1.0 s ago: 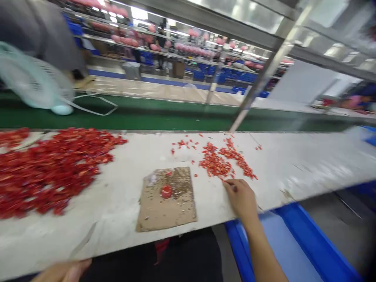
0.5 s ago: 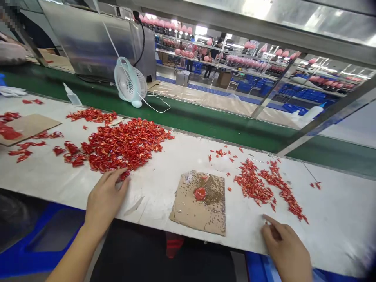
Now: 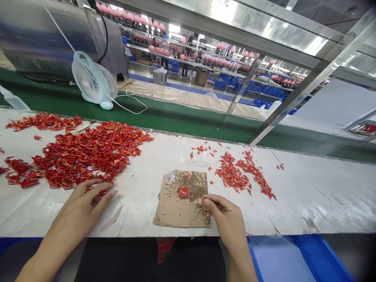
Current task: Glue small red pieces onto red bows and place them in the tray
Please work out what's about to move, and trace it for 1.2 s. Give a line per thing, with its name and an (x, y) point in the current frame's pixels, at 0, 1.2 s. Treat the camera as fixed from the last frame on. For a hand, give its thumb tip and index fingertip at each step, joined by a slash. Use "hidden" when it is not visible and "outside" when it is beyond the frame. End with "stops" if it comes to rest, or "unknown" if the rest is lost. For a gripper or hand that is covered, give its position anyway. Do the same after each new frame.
red bow: (105, 190) (122, 193)
left hand: (112, 192)/(112, 185) (123, 187)/(130, 181)

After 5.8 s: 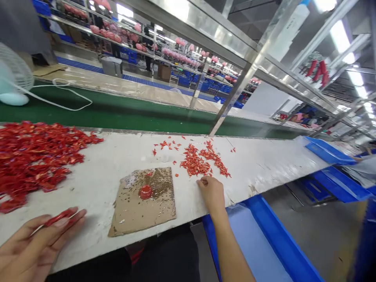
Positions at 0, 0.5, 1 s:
right hand: (201, 181)/(200, 183) (170, 188)/(167, 187) (147, 189)/(143, 189)

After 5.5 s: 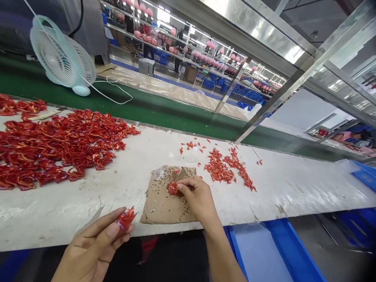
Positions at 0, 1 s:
red bow: (125, 220) (162, 230)
left hand: (118, 225)/(117, 211) (161, 222)/(170, 216)
right hand: (179, 184)/(176, 184) (167, 227)/(164, 227)

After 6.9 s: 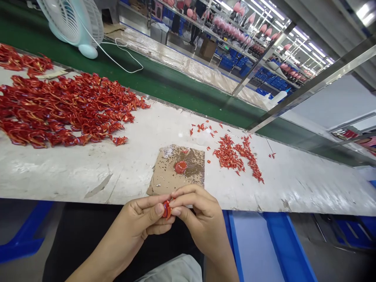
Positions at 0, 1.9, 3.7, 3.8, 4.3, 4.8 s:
red bow: (166, 209) (237, 255) hidden hidden hidden hidden
red bow: hidden hidden (104, 164) (114, 172) (165, 189) (175, 207)
small red piece: hidden hidden (192, 171) (185, 165) (173, 193) (181, 200)
right hand: (173, 208)/(170, 205) (235, 259)/(235, 253) (201, 169)/(197, 168) (188, 162)/(184, 163) (177, 187)/(174, 188) (183, 208)/(179, 207)

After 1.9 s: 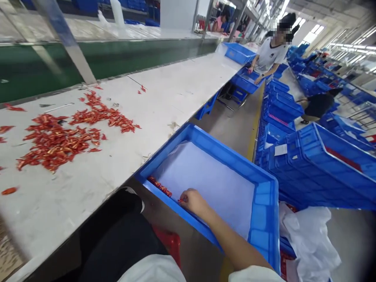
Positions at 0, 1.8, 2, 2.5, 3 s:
right hand: (183, 204)/(181, 201) outside unknown

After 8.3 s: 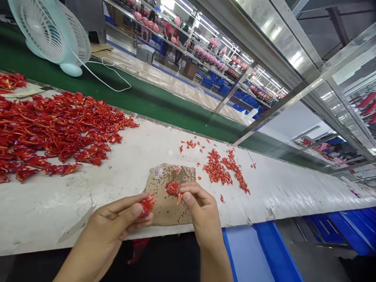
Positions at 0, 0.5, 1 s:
red bow: (147, 205) (170, 228) (173, 230)
left hand: (145, 205)/(147, 197) (170, 220)/(175, 219) (173, 228)/(173, 222)
right hand: (184, 192)/(180, 193) (179, 226)/(175, 225) (180, 228)/(178, 223)

